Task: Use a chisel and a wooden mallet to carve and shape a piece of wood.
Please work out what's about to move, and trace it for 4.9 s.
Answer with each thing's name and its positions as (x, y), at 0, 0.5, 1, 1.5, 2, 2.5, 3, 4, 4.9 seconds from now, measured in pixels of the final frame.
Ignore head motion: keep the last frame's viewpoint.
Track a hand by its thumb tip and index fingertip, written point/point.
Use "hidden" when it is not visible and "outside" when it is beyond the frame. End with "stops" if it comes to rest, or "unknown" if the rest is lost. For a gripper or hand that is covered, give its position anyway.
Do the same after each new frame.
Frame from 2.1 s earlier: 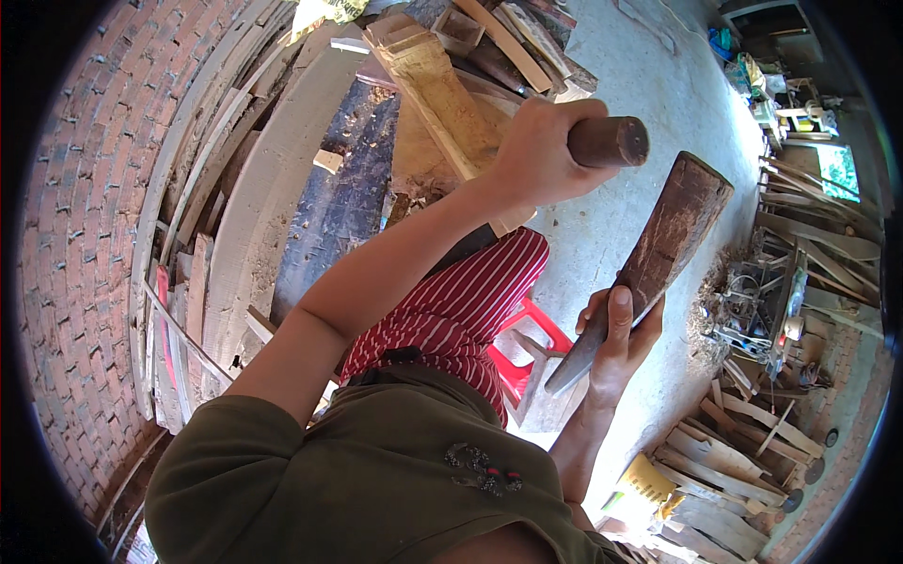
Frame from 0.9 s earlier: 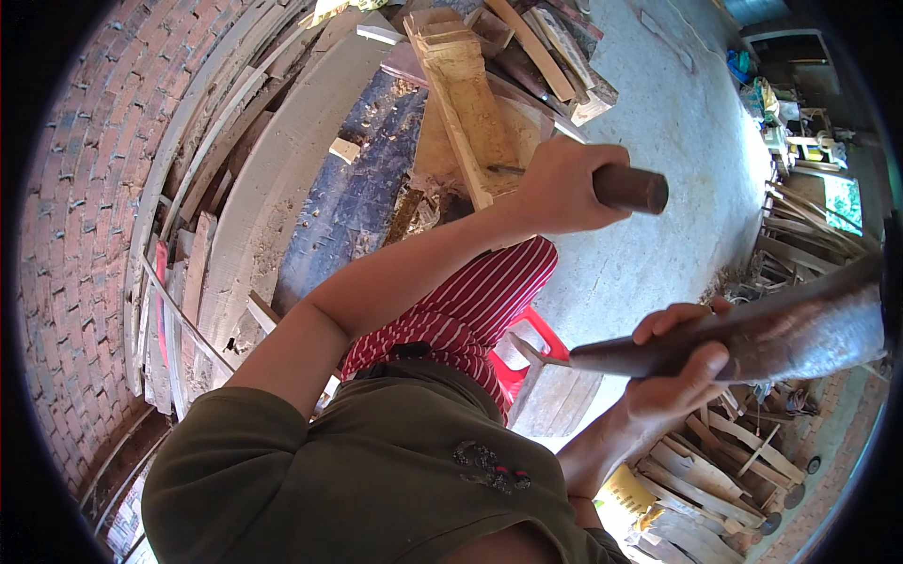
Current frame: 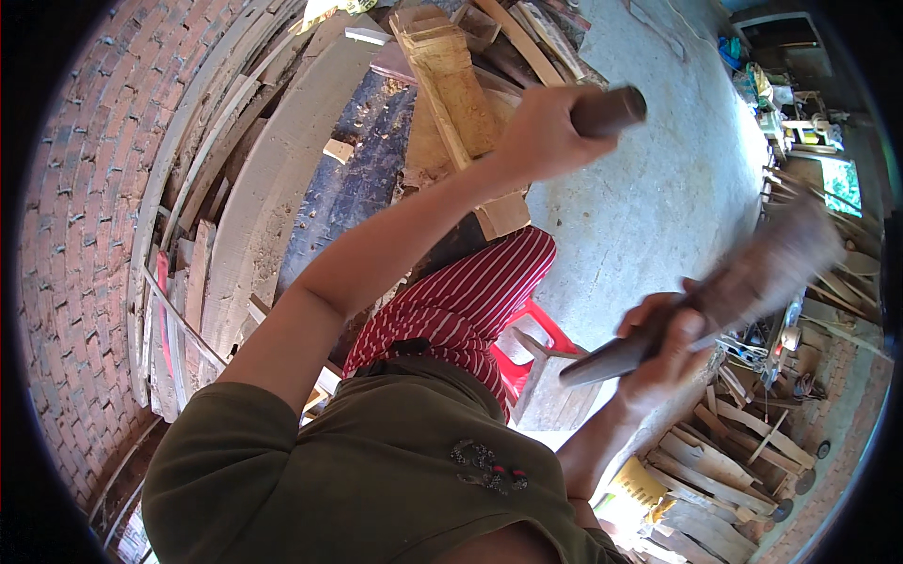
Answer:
chisel with dark wooden handle: (576, 123) (584, 188) (603, 165) (571, 199) (549, 88) (581, 106) (576, 138) (605, 174) (599, 179)
club-shaped wooden mallet: (717, 300) (674, 264) (684, 280) (661, 252) (641, 262) (657, 257) (730, 229) (698, 268) (658, 249)
left hand: (615, 136)/(596, 119) (616, 213)/(608, 187) (628, 195)/(627, 165) (598, 222)/(589, 192) (610, 112)/(586, 101) (633, 147)/(594, 134) (611, 175)/(603, 152) (640, 204)/(633, 160) (626, 197)/(619, 174)
right hand: (700, 312)/(685, 282) (634, 289)/(650, 266) (655, 302)/(651, 275) (638, 276)/(653, 252) (618, 275)/(622, 262) (628, 275)/(642, 254) (694, 235)/(709, 217) (666, 282)/(684, 255) (628, 263)/(646, 247)

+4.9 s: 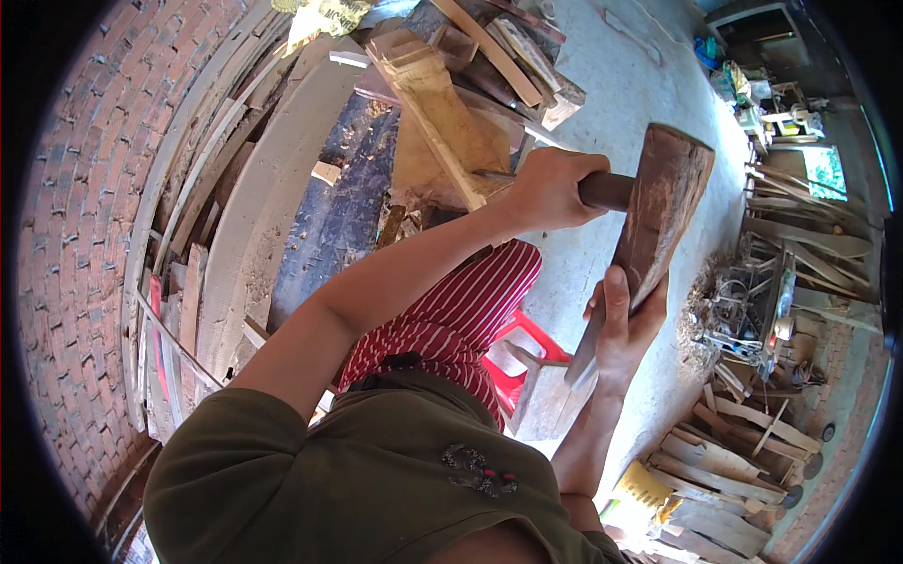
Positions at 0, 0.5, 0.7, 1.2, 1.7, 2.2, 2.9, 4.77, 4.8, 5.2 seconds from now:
chisel with dark wooden handle: (583, 188) (604, 171) (600, 170) (599, 203) (583, 206) (586, 180) (594, 185) (279, 131) (281, 116) (441, 59)
club-shaped wooden mallet: (642, 251) (686, 287) (704, 280) (703, 255) (654, 254) (658, 264) (664, 246) (586, 255) (596, 264) (623, 302)
left hand: (609, 203)/(602, 182) (634, 183)/(625, 161) (626, 187)/(621, 166) (619, 219)/(619, 198) (605, 220)/(604, 204) (614, 198)/(602, 176) (619, 198)/(613, 179) (321, 112)/(302, 119) (318, 99)/(300, 108) outside/(443, 25)
right hand: (613, 266)/(631, 250) (662, 300)/(660, 279) (680, 292)/(671, 265) (663, 281)/(685, 256) (625, 268)/(636, 253) (633, 277)/(639, 264) (653, 262)/(646, 258) (585, 239)/(579, 238) (593, 247)/(588, 245) (619, 288)/(614, 287)

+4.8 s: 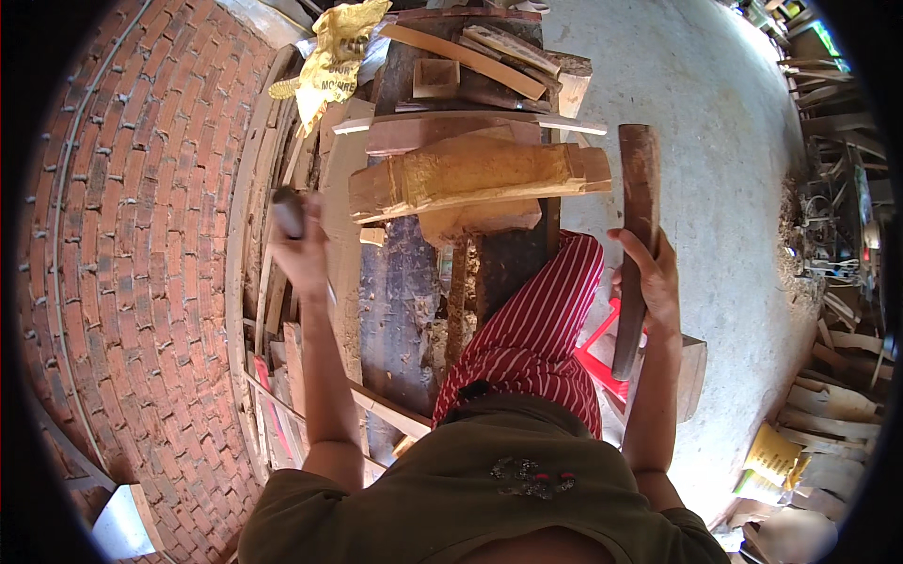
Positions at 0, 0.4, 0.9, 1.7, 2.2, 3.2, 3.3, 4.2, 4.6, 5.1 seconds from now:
chisel with dark wooden handle: (292, 223) (367, 136) (392, 138) (514, 173) (408, 90) (505, 149) (489, 119) (495, 174) (470, 109) (486, 117)
club-shaped wooden mallet: (638, 247) (678, 280) (650, 273) (639, 169) (612, 221) (607, 184) (614, 193) (594, 175) (616, 197) (714, 200)
yellowish carved wood piece: (480, 178) (480, 178) (466, 185) (449, 181) stops
left hand: (314, 197)/(307, 208) (317, 89)/(353, 103) (387, 94)/(410, 103) (552, 183)/(529, 148) (447, 73)/(437, 91) (539, 146)/(518, 122) (532, 112)/(511, 93) (538, 177)/(513, 146) (508, 107)/(492, 111) (527, 107)/(509, 107)
right hand: (626, 231)/(626, 228) (667, 267)/(666, 264) (632, 267)/(637, 260) (617, 234)/(637, 186) (590, 247)/(609, 231) (577, 210)/(593, 191) (587, 214)/(600, 198) (570, 210)/(588, 173) (592, 225)/(606, 203) (682, 226)/(684, 178)

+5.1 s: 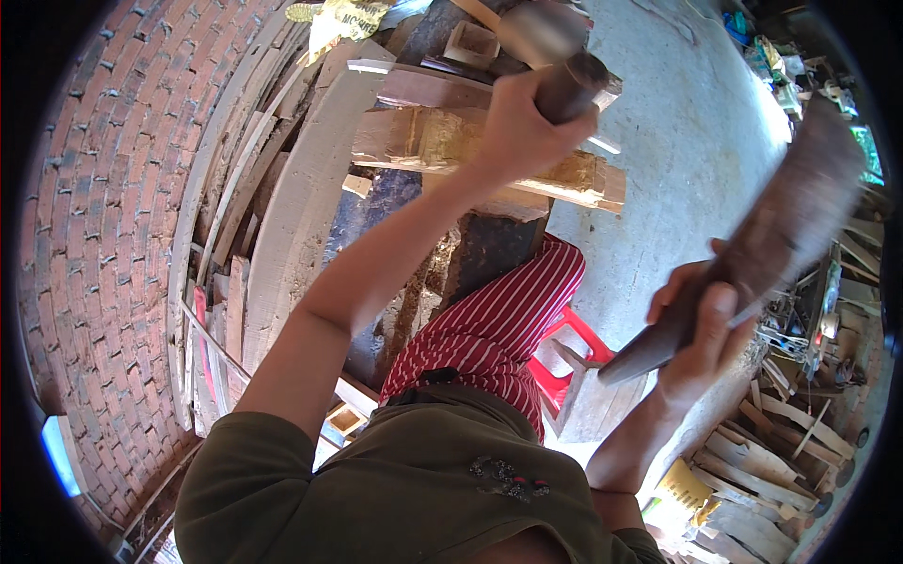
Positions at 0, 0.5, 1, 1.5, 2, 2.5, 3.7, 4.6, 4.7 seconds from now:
chisel with dark wooden handle: (550, 107) (563, 168) (563, 93) (593, 157) (564, 71) (592, 151) (633, 153) (551, 68) (547, 76)
club-shaped wooden mallet: (744, 268) (661, 214) (691, 254) (751, 237) (677, 248) (684, 219) (712, 278) (685, 266) (680, 266)
left hand: (596, 115)/(576, 107) (610, 186)/(597, 158) (601, 104)/(582, 103) (628, 177)/(622, 152) (606, 85)/(584, 90) (631, 173)/(618, 153) (668, 159)/(655, 133) (587, 75)/(574, 74) (584, 78)/(570, 79)
right hand: (718, 281)/(718, 237) (634, 243)/(653, 210) (673, 270)/(678, 253) (708, 266)/(732, 232) (656, 256)/(662, 246) (662, 235)/(667, 229) (695, 283)/(698, 263) (661, 279)/(672, 262) (657, 277)/(666, 258)

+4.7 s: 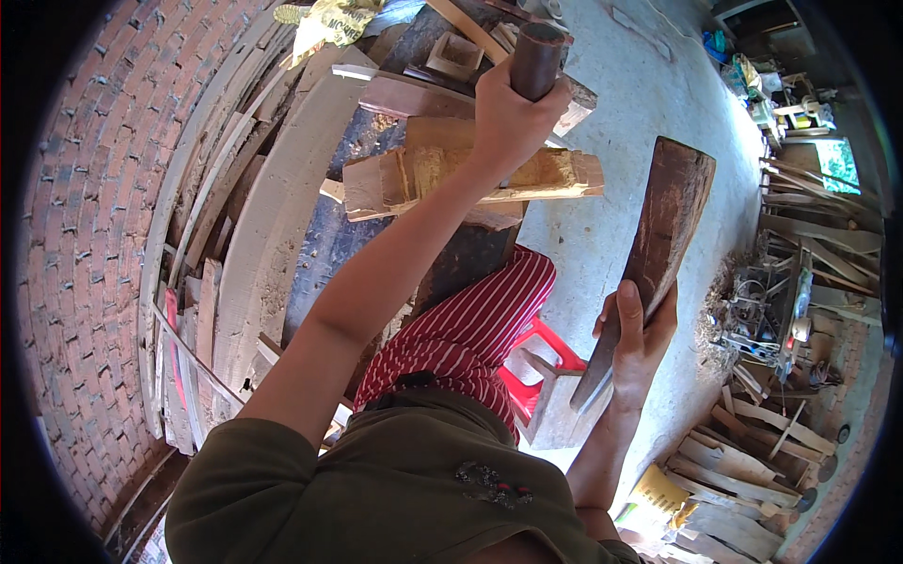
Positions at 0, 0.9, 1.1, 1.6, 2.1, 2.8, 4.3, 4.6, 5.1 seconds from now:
chisel with dark wooden handle: (528, 87) (576, 182) (549, 105) (567, 159) (579, 200) (568, 161) (594, 158) (552, 98) (591, 178)
club-shaped wooden mallet: (650, 268) (653, 244) (648, 263) (719, 304) (648, 252) (744, 316) (671, 242) (660, 274) (664, 236)
left hand: (563, 90)/(549, 91) (609, 196)/(596, 173) (580, 119)/(562, 116) (602, 173)/(592, 156) (607, 217)/(602, 196) (604, 178)/(598, 142) (624, 168)/(611, 148) (585, 107)/(574, 96) (623, 188)/(613, 166)
right hand: (628, 279)/(636, 261) (615, 268)/(645, 248) (614, 282)/(627, 266) (690, 317)/(693, 277) (619, 262)/(635, 253) (720, 304)/(725, 266) (634, 258)/(651, 247) (634, 285)/(643, 275) (626, 254)/(652, 242)

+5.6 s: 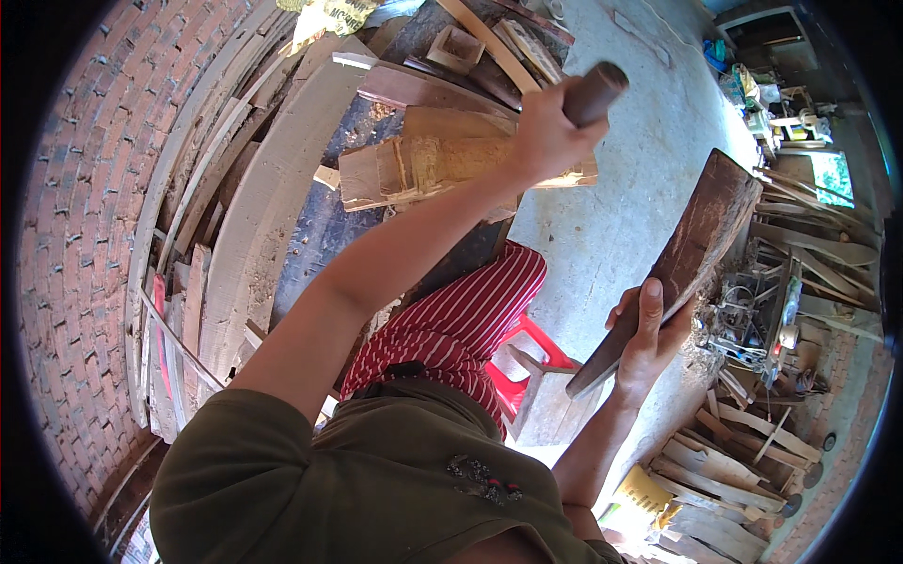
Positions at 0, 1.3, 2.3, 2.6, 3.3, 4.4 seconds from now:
chisel with dark wooden handle: (573, 113) (520, 94) (516, 91) (558, 182) (528, 94) (512, 68)
club-shaped wooden mallet: (673, 272) (648, 249) (621, 262) (730, 286) (651, 255) (626, 253)
left hand: (599, 116)/(587, 105) (553, 100)/(537, 98) (554, 102)/(540, 95) (590, 192)/(578, 172) (565, 108)/(552, 93) (547, 83)/(532, 82)
right hand: (654, 276)/(661, 264) (622, 263)/(634, 244) (591, 269)/(604, 254) (685, 291)/(698, 250) (618, 270)/(632, 251) (600, 260)/(611, 251)

